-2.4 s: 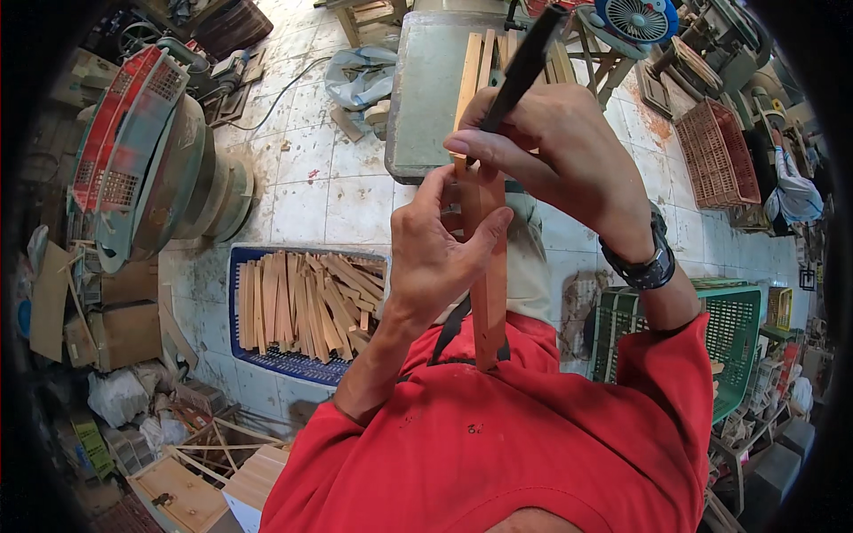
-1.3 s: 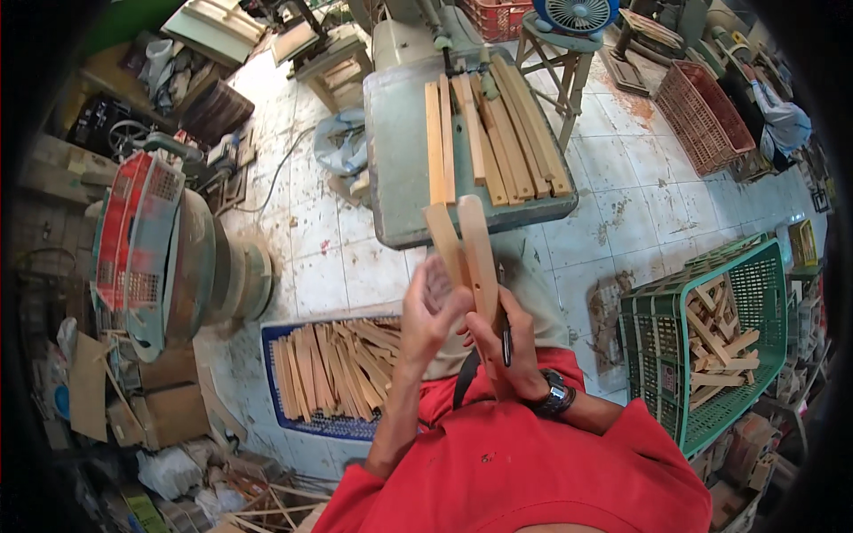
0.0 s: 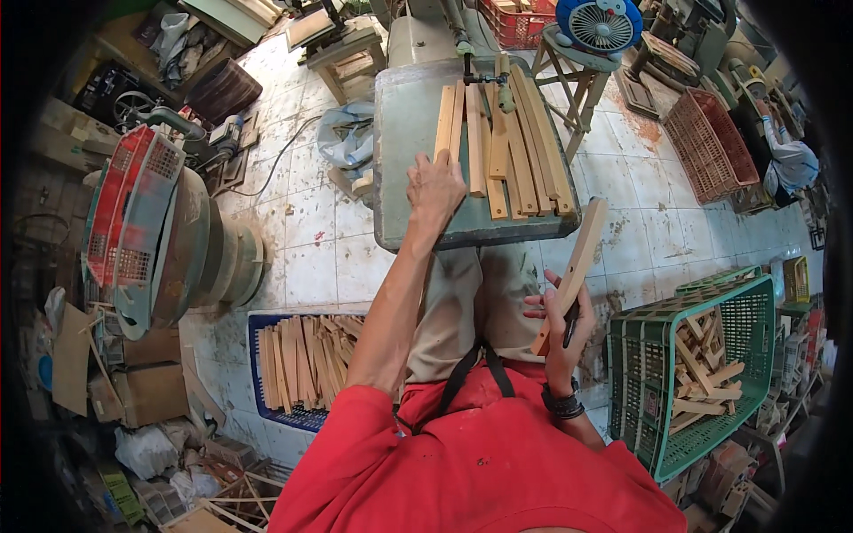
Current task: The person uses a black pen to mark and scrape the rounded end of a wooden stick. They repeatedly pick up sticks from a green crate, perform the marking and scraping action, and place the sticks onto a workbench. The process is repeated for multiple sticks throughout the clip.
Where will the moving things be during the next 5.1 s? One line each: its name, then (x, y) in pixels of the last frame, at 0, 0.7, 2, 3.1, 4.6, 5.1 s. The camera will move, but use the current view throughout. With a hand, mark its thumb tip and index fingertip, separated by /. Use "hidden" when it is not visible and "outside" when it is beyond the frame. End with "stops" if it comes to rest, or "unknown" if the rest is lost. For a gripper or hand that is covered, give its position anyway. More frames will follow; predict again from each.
black pen: (570, 324) (542, 321) (501, 325) (476, 355) (481, 379) (482, 385)
wooden stick with rounded ends: (572, 276) (534, 275) (477, 279) (450, 308) (438, 324) (438, 323)
flat wooden slat: (443, 136) (427, 175) (418, 216) (427, 309) (414, 325) (414, 325)
flat wooden slat: (456, 131) (439, 165) (422, 176) stops
left hand: (459, 168)/(442, 157) (450, 185)/(430, 189) (421, 244)/(406, 214) (424, 283)/(408, 229) (416, 308)/(390, 254) (417, 315)/(390, 261)
right hand: (554, 290)/(559, 271) (514, 306)/(520, 285) (466, 316)/(473, 288) (443, 348)/(451, 314) (441, 373)/(450, 350) (442, 378)/(445, 363)

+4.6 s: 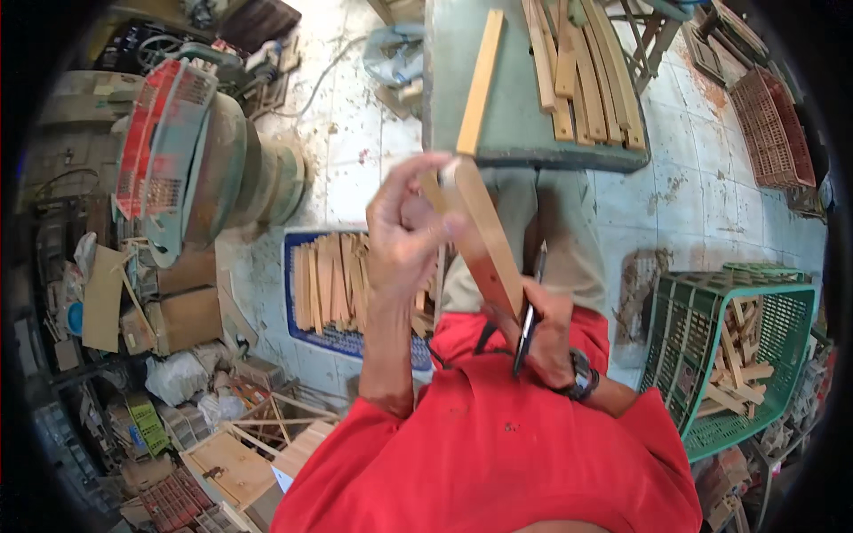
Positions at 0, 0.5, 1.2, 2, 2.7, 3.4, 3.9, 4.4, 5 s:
black pen: (529, 317) (528, 324) (549, 307) (537, 315) (639, 228) (658, 181) (660, 189) (678, 146) (633, 78)
wooden stick with rounded ends: (489, 247) (489, 245) (495, 260) (481, 258) (507, 268) (517, 269) (519, 268) (528, 261) (530, 266)
flat wooden slat: (462, 243) (462, 244) (464, 249) (450, 227) (478, 217) (491, 220) (493, 221) (503, 223) (506, 217)
left hand: (465, 224)/(439, 158) (466, 232)/(438, 165) (467, 233)/(444, 159) (447, 256)/(473, 181) (514, 229)/(500, 178) (529, 229)/(517, 177) (531, 230)/(516, 179) (545, 209)/(519, 183) (548, 203)/(520, 190)
right hand: (485, 305)/(499, 279) (485, 310)/(491, 293) (515, 317)/(480, 290) (492, 330)/(483, 289) (633, 220)/(589, 149) (560, 174)/(553, 158) (573, 175)/(564, 163) (560, 141)/(562, 135) (513, 132)/(534, 125)

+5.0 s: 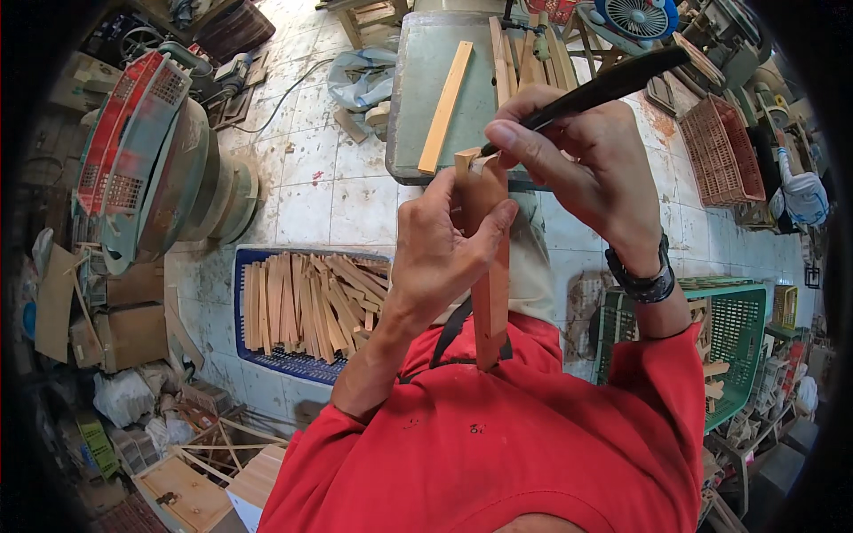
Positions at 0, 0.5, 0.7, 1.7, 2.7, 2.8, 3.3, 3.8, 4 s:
black pen: (586, 96) (546, 77) (543, 74) (629, 152) (460, 331) (455, 339) (525, 281) (483, 307) (487, 317)
wooden stick with rounded ends: (490, 264) (491, 267) (490, 268) (462, 259) (444, 334) (447, 326) (480, 186) (440, 237) (440, 239)
flat wooden slat: (469, 220) (470, 224) (469, 224) (447, 252) (439, 330) (442, 322) (423, 214) (418, 240) (417, 243)
left hand: (507, 206)/(482, 196) (508, 206)/(481, 204) (504, 210)/(484, 193) (456, 176)/(444, 161) (502, 215)/(519, 228) (531, 232)/(550, 223) (362, 129)/(364, 99) (409, 192)/(396, 147) (411, 203)/(393, 152)
right hand: (490, 134)/(502, 133) (468, 139)/(510, 145) (464, 144)/(491, 133) (557, 117)/(544, 123) (464, 344)/(444, 323) (457, 347)/(435, 329) (476, 253)/(486, 212) (442, 302)/(450, 266) (440, 305)/(449, 267)

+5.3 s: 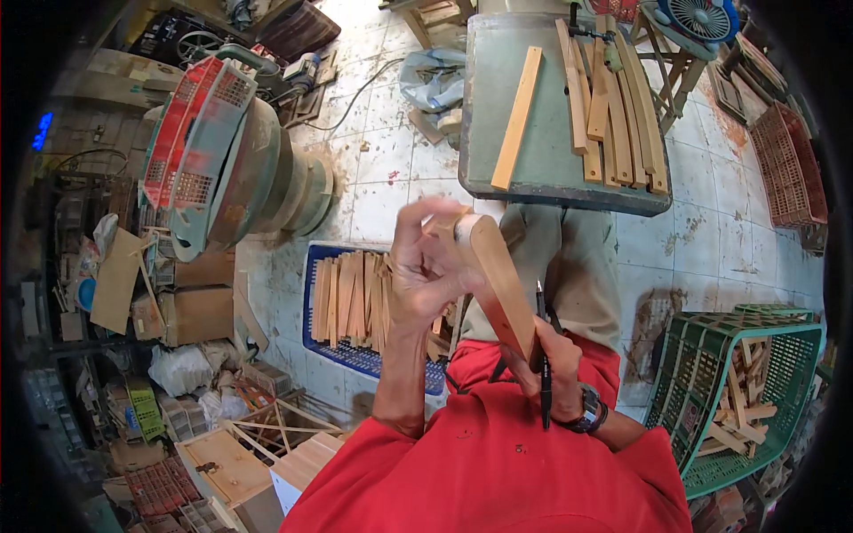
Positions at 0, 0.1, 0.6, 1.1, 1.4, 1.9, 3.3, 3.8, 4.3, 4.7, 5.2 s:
black pen: (544, 362) (544, 364) (543, 365) (562, 349) (560, 359) (562, 360) (639, 278) (651, 229) (661, 235) (670, 182) (602, 102)
wooden stick with rounded ends: (503, 290) (503, 292) (504, 289) (506, 295) (484, 305) (486, 296) (506, 301) (523, 307) (527, 305) (542, 300) (542, 310)
flat wooden slat: (477, 289) (477, 291) (481, 289) (483, 291) (457, 280) (458, 260) (481, 251) (499, 254) (505, 254) (524, 249) (530, 259)
left hand: (483, 281)/(448, 203) (471, 285)/(441, 213) (485, 273)/(453, 205) (474, 274)/(451, 208) (453, 297)/(446, 176) (436, 268)/(454, 169) (513, 264)/(498, 215) (535, 263)/(522, 210) (539, 258)/(528, 210) (557, 242)/(539, 215) (565, 242)/(540, 230)
right hand: (502, 352)/(516, 312) (501, 354)/(515, 315) (501, 353)/(518, 314) (524, 349)/(495, 325) (513, 357)/(490, 332) (509, 348)/(493, 327) (624, 259)/(608, 193) (563, 211)/(555, 198) (583, 213)/(567, 200) (569, 182)/(562, 171) (513, 197)/(537, 175)

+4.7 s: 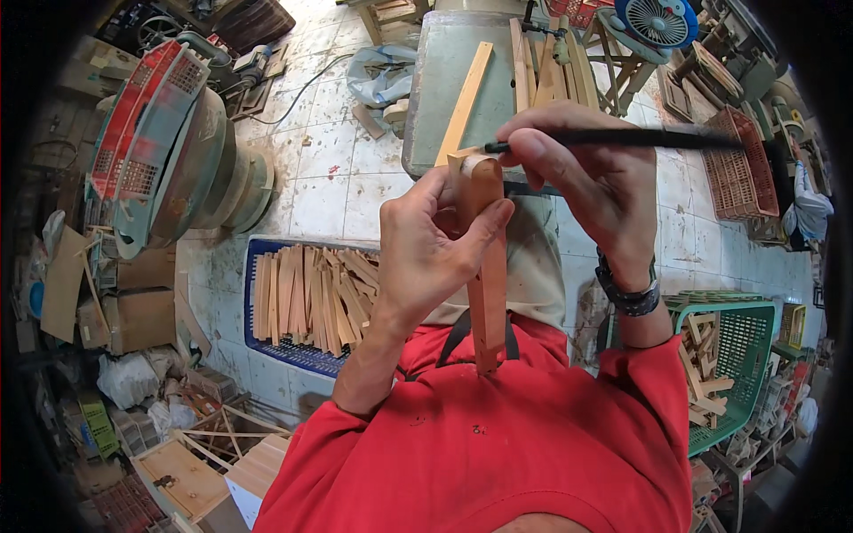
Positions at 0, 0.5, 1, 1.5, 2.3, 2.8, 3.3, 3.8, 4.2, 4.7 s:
black pen: (610, 139) (547, 72) (483, 59) (484, 47) (606, 182) (629, 227) (504, 280) (508, 316) (503, 328) (530, 302)
wooden stick with rounded ends: (488, 266) (489, 274) (489, 273) (481, 265) (603, 137) (632, 161) (458, 164) (463, 226) (469, 245) (467, 256)
flat wooden slat: (467, 224) (473, 233) (474, 234) (456, 225) (565, 92) stops
flat wooden slat: (465, 103) (465, 103) (465, 103) (465, 103) (465, 103) (460, 111) (451, 128) (445, 212) (455, 230) (449, 254)
left hand: (500, 209)/(482, 185) (510, 206)/(484, 199) (505, 211)/(481, 196) (492, 202)/(475, 185) (474, 135)/(452, 115) (461, 114)/(463, 116) (465, 187)/(463, 160) (447, 176)/(416, 131) (452, 192)/(433, 146) (438, 195)/(417, 143)
right hand: (514, 138)/(508, 132) (461, 154)/(483, 139) (436, 143)/(476, 127) (477, 105)/(506, 98) (608, 154)/(617, 148) (631, 196)/(635, 183) (490, 240)/(512, 195) (477, 294)/(489, 245) (474, 307)/(485, 263) (505, 273)/(481, 260)

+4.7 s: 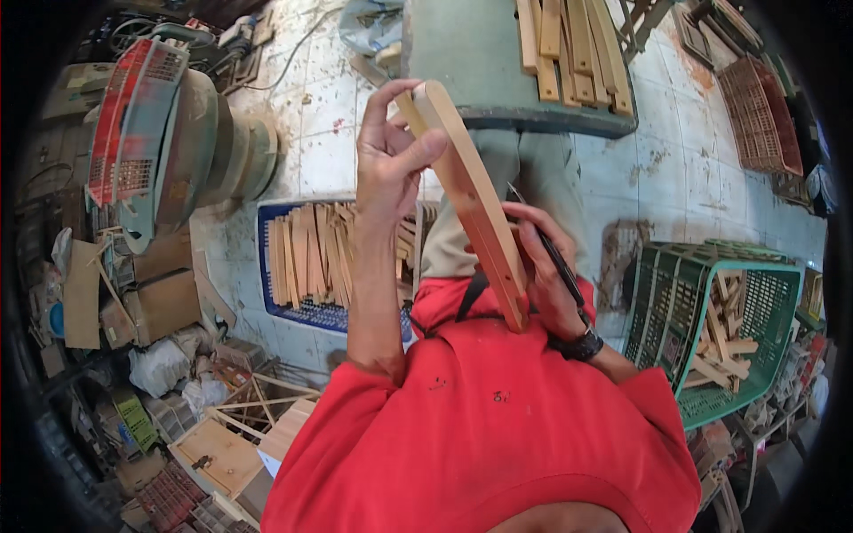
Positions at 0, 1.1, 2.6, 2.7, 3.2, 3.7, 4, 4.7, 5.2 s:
black pen: (553, 256) (540, 289) (557, 295) (558, 295) (561, 293) (566, 294) (644, 175) (660, 108) (678, 101)
wooden stick with rounded ends: (480, 207) (486, 200) (472, 222) (473, 223) (478, 206) (484, 203) (501, 222) (504, 218) (508, 219)
flat wooden slat: (457, 207) (463, 197) (432, 213) (432, 214) (439, 162) (446, 150) (465, 157) (469, 167) (473, 164)
left hand: (439, 140)/(410, 85) (463, 137)/(434, 86) (408, 173)/(395, 113) (410, 175)/(397, 114) (456, 191)/(419, 92) (488, 169)/(452, 112) (511, 191)/(473, 118) (522, 185)/(486, 119) (522, 176)/(488, 116)
right hand: (524, 224)/(497, 208) (484, 269)/(485, 245) (510, 290)/(483, 269) (511, 292)/(484, 268) (509, 279)/(494, 254) (516, 277)/(500, 235) (650, 177)/(605, 115) (542, 89)/(526, 82) (579, 72)/(559, 75)

